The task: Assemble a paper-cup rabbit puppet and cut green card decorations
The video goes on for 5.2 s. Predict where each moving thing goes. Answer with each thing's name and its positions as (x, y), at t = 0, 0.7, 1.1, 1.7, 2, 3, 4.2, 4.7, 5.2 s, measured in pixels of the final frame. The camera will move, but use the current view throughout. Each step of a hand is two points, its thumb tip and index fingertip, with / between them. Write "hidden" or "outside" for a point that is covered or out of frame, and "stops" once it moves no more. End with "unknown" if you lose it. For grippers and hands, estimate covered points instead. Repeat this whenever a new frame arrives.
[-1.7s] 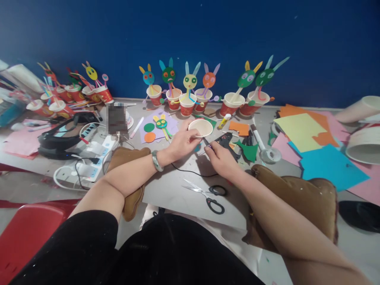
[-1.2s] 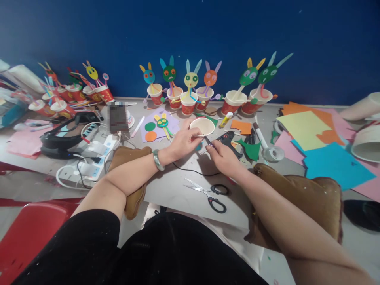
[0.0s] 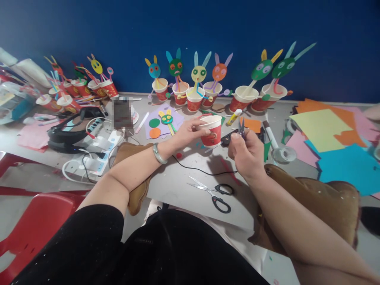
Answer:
red and white paper cup: (211, 130) (214, 137) (213, 137) (223, 126) (219, 125) (209, 120) (211, 125) stops
small dark thread snips: (242, 129) (244, 134) (233, 136) (236, 148) (230, 148) (222, 144) (219, 147) stops
left hand: (213, 132)/(212, 130) (217, 135)/(216, 133) (217, 143)/(214, 135) (210, 126)/(213, 113) (211, 121)/(219, 128) (202, 114)/(208, 119) (211, 122)/(211, 127) (212, 124)/(214, 126) (210, 122)/(214, 126)
right hand: (230, 132)/(236, 143) (225, 135)/(233, 138) (219, 140)/(221, 138) (222, 146)/(220, 143) (221, 148)/(216, 142) (213, 146)/(219, 150) (213, 148)/(218, 151) (213, 148)/(218, 154) (213, 148)/(219, 156)

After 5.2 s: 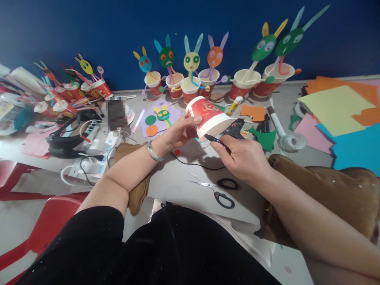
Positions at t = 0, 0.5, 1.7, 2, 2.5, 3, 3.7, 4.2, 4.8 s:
red and white paper cup: (208, 119) (204, 112) (206, 117) (208, 118) (207, 117) (205, 116) (207, 119) (224, 119) (214, 125)
small dark thread snips: (216, 141) (219, 138) (224, 134) (226, 136) (225, 135) (225, 133) (259, 128) (242, 130) (227, 133)
left hand: (205, 114)/(211, 118) (199, 115)/(202, 113) (209, 130)/(213, 108) (211, 131)/(216, 110) (212, 130)/(217, 110) (209, 127)/(213, 111) (195, 124)/(209, 114) (211, 116)/(208, 113) (211, 137)/(212, 136)
right hand: (212, 141)/(219, 149) (215, 139)/(221, 148) (222, 135)/(225, 141) (222, 136)/(224, 141) (221, 135)/(224, 140) (222, 133)/(224, 139) (231, 125)/(236, 134) unknown

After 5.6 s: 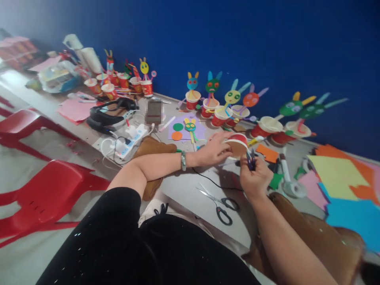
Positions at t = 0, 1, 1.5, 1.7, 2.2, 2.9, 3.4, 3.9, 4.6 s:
red and white paper cup: (237, 146) (238, 147) (246, 148) (249, 147) (241, 151) (237, 162) (232, 170) (230, 170) (236, 155)
small dark thread snips: (251, 159) (246, 164) (263, 159) (268, 160) (268, 156) (271, 165) (265, 163) (262, 165) (245, 164)
left hand: (232, 155)/(230, 153) (232, 157)/(228, 156) (236, 144)/(234, 146) (229, 133)/(231, 135) (238, 166)/(243, 130) (241, 159)/(238, 156) (241, 169)/(234, 165) (240, 170)/(235, 166) (242, 156)/(229, 153)
right hand: (240, 156)/(245, 165) (235, 162)/(241, 166) (249, 152)/(252, 163) (254, 151)/(254, 161) (252, 151)/(256, 163) (250, 158)/(256, 154) (244, 160)/(250, 164) (243, 161)/(249, 167) (237, 164)/(240, 169)

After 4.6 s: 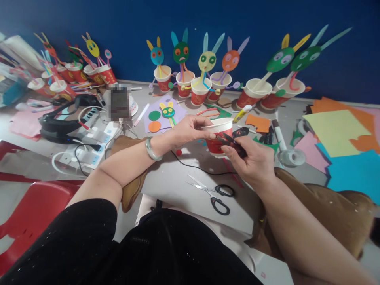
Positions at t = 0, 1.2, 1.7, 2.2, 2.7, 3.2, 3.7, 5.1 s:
red and white paper cup: (219, 135) (221, 130) (223, 128) (224, 129) (223, 132) (220, 133) (220, 133) (216, 139)
right hand: (221, 147)/(228, 149) (224, 141)/(233, 146) (225, 140)/(232, 144) (227, 140)/(232, 145) (228, 140)/(233, 147) (228, 141)/(237, 148) (228, 141)/(236, 148) (227, 142)/(238, 153)

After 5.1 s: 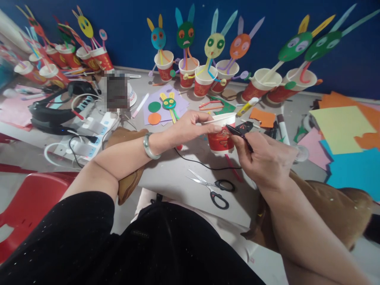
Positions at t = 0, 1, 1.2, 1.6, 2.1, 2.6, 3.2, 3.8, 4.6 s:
red and white paper cup: (221, 133) (218, 141) (216, 144) (214, 146) (212, 150) (211, 151) (215, 144) (216, 143) (214, 133)
small dark thread snips: (238, 134) (238, 139) (237, 141) (237, 142) (236, 145) (236, 145) (273, 132) (250, 134) (228, 138)
left hand: (238, 127)/(213, 134) (226, 135)/(208, 136) (227, 138)/(206, 137) (227, 142)/(203, 139) (223, 144)/(207, 142) (221, 144)/(206, 142) (222, 137)/(215, 136) (225, 138)/(212, 133) (225, 131)/(210, 130)
right hand: (231, 136)/(241, 149) (230, 138)/(244, 150) (228, 139)/(247, 152) (231, 142)/(245, 153) (230, 143)/(246, 155) (230, 146)/(246, 156) (266, 138)/(264, 144) (227, 135)/(241, 140) (221, 140)/(228, 147)

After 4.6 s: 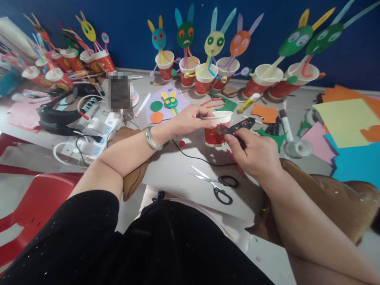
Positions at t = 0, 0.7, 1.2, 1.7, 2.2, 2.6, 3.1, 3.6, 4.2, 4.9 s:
red and white paper cup: (216, 129) (219, 132) (223, 125) (223, 126) (223, 125) (224, 126) (223, 128) (220, 135) (213, 149) (213, 149)
small dark thread snips: (230, 134) (232, 135) (233, 131) (240, 130) (238, 129) (238, 130) (237, 131) (239, 131) (237, 141) (236, 142)
left hand: (227, 126)/(212, 126) (234, 127)/(213, 129) (231, 118)/(215, 122) (234, 121)/(213, 125) (231, 122)/(213, 127) (236, 124)/(213, 128) (233, 124)/(214, 130) (227, 130)/(212, 132) (215, 144)/(208, 142) (216, 144)/(208, 141)
right hand: (224, 135)/(231, 143) (227, 135)/(237, 148) (228, 132)/(233, 142) (231, 131)/(238, 136) (230, 132)/(238, 137) (232, 131)/(238, 140) (231, 131)/(239, 143) (231, 133)/(246, 143) (228, 142)/(253, 150) (225, 142)/(250, 151)

